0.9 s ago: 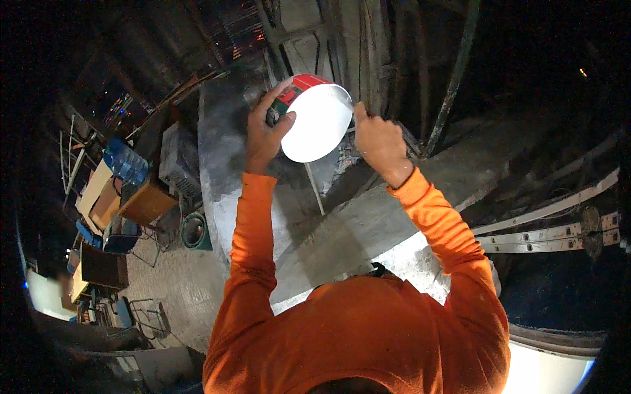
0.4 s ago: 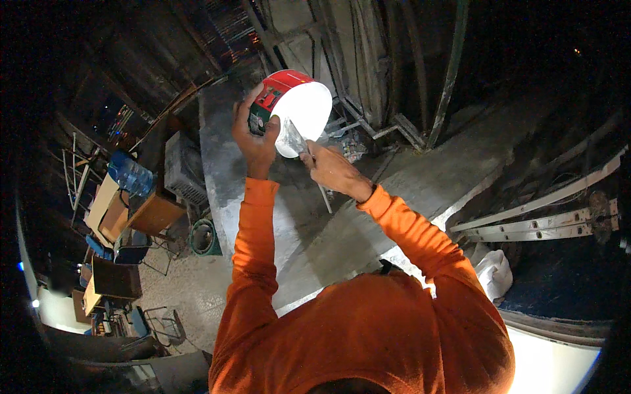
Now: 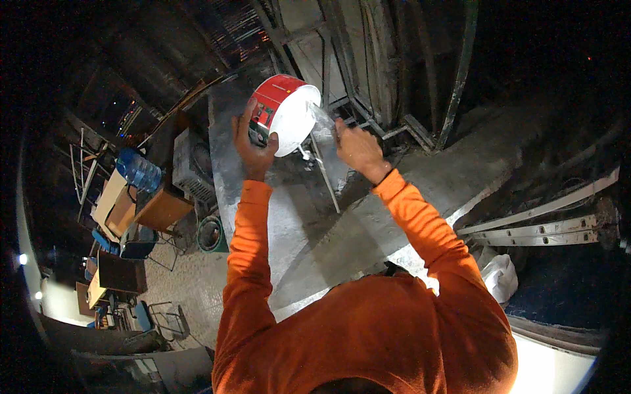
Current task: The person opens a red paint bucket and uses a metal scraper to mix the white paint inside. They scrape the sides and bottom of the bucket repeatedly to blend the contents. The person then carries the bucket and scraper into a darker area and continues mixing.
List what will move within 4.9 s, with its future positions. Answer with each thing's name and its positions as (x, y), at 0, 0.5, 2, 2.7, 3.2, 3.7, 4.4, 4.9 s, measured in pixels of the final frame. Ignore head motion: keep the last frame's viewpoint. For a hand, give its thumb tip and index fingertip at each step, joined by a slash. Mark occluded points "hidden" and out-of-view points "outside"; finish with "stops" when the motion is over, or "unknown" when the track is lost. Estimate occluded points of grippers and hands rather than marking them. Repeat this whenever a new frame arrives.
red paint bucket: (286, 113) (303, 111) (286, 78) (328, 72) (330, 80) (343, 81) (337, 81) (332, 93)
metal scraper: (324, 118) (314, 139) (329, 87) (348, 102) (364, 108) (346, 118) (346, 121) (340, 133)
left hand: (279, 128)/(256, 99) (293, 118)/(275, 89) (264, 107)/(232, 73) (295, 94)/(263, 54) (314, 99)/(278, 68) (326, 86)/(307, 58) (325, 76)/(310, 55) (322, 82)/(310, 66)
right hand: (333, 140)/(332, 126) (312, 150)/(315, 149) (333, 107)/(346, 105) (350, 114)/(359, 111) (364, 123)/(367, 121) (344, 129)/(354, 126) (346, 132)/(352, 126) (345, 142)/(350, 133)

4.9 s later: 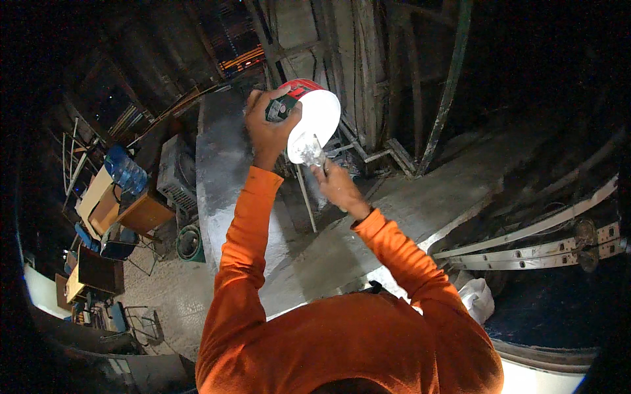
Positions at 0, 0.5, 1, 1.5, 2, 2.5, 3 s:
red paint bucket: (306, 118) (303, 122) (306, 120) (314, 117) (300, 121) (296, 128) (294, 124)
metal scraper: (314, 156) (328, 146) (336, 148) (319, 157) (339, 140) (333, 149) (329, 147)
left hand: (298, 107)/(287, 92) (295, 111)/(284, 99) (297, 113)/(287, 99) (301, 111)/(289, 96) (292, 114)/(283, 98) (289, 117)/(279, 103) (284, 116)/(276, 101)
right hand: (318, 165)/(324, 156) (331, 158)/(339, 153) (336, 165)/(344, 163) (326, 168)/(332, 159) (344, 163)/(348, 154) (337, 166)/(341, 158) (331, 165)/(335, 159)

